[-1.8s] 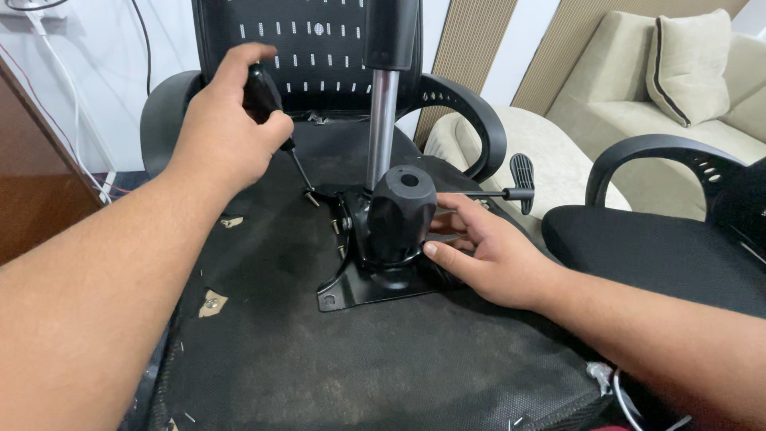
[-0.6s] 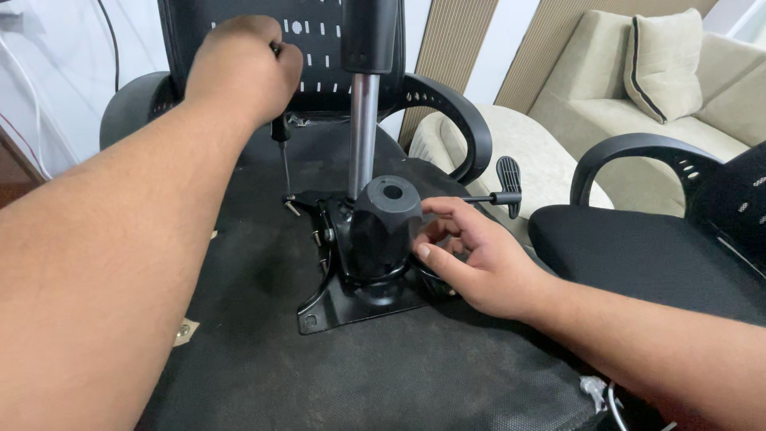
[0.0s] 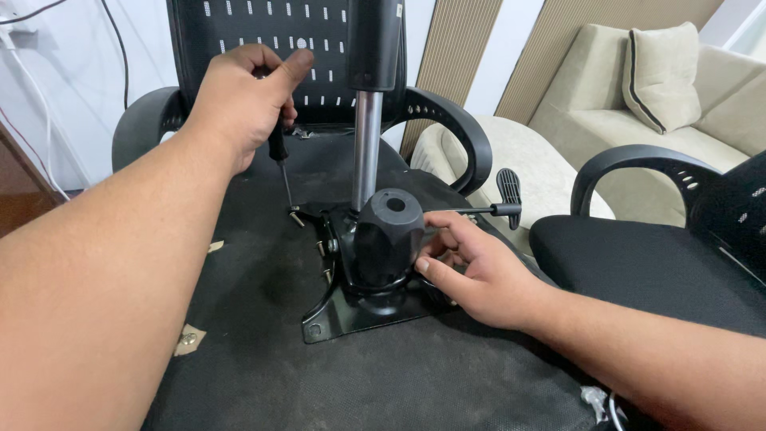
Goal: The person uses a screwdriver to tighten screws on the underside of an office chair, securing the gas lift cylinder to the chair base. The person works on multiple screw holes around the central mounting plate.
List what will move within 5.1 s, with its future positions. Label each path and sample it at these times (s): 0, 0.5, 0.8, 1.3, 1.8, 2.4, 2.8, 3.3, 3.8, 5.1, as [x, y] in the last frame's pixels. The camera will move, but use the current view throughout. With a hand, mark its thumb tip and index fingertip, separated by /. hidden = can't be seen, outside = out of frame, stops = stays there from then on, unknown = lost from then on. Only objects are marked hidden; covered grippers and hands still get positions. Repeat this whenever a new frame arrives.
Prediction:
black-handled screwdriver: [276, 141] [266, 122] [261, 130] [269, 136] [264, 139] [263, 137] [260, 138] [266, 137] [273, 143] [297, 147]
left hand: [305, 62]/[290, 86] [266, 80]/[241, 47] [270, 89]/[241, 57] [273, 101]/[252, 72] [266, 100]/[250, 65] [262, 98]/[248, 68] [264, 100]/[250, 68] [269, 100]/[256, 67] [268, 99]/[271, 63] [335, 71]/[334, 79]

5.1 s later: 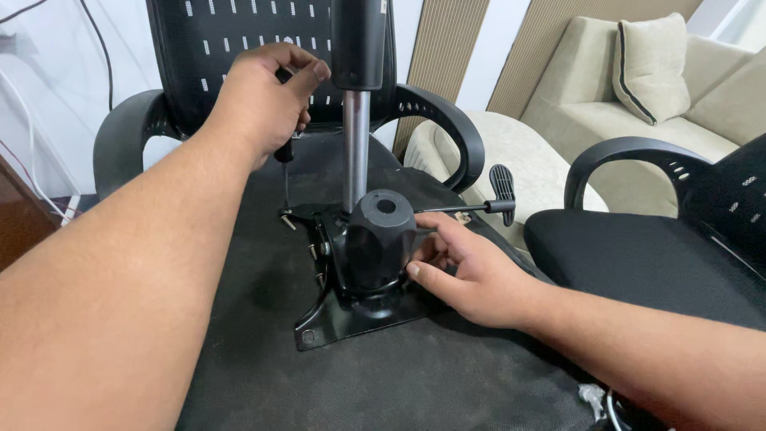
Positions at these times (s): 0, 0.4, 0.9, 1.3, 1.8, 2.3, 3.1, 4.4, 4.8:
black-handled screwdriver: [285, 150] [271, 147] [281, 152] [271, 148] [265, 154] [260, 143] [259, 141] [266, 148] [255, 145]
left hand: [322, 71]/[321, 80] [288, 52]/[278, 83] [300, 103]/[281, 88] [293, 107]/[252, 90] [278, 124]/[265, 109] [266, 116]/[247, 92] [253, 111]/[245, 84] [260, 126]/[258, 72] [255, 119]/[236, 78]

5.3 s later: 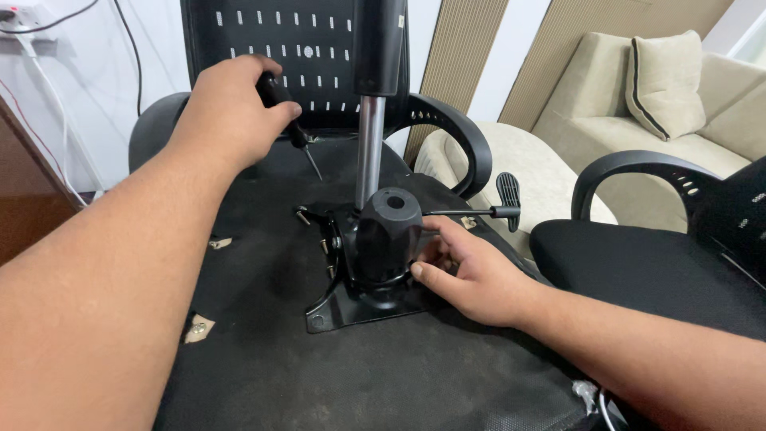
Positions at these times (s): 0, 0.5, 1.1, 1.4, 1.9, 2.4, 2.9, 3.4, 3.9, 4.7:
black-handled screwdriver: [296, 132] [286, 148] [289, 148] [290, 149] [292, 139] [275, 147] [282, 142] stops
left hand: [293, 111]/[274, 69] [290, 127]/[283, 67] [291, 127]/[282, 72] [292, 129]/[287, 77] [306, 116]/[278, 73] [277, 130]/[244, 98] [276, 123]/[256, 78] [279, 117]/[257, 71] [279, 121]/[254, 76] [280, 115]/[269, 72]

